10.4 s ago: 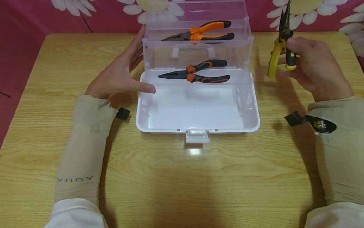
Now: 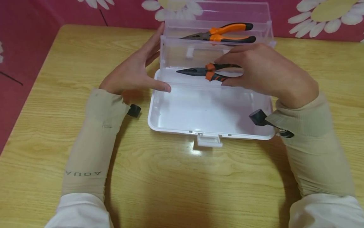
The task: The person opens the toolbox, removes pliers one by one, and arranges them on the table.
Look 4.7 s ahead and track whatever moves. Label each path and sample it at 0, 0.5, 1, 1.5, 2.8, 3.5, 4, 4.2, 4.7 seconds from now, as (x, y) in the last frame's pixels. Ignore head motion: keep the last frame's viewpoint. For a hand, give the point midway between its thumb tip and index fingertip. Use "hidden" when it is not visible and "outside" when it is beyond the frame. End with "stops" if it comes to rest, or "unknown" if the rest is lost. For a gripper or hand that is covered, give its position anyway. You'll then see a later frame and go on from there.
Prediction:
black pliers with orange stripes: (211, 72) (216, 73) (216, 72) (216, 72) (221, 69) (219, 64) (220, 56) (221, 51) (226, 41)
right hand: (219, 78) (225, 79) (228, 79) (224, 79) (226, 77) (229, 69) (232, 62) (232, 59) (236, 54)

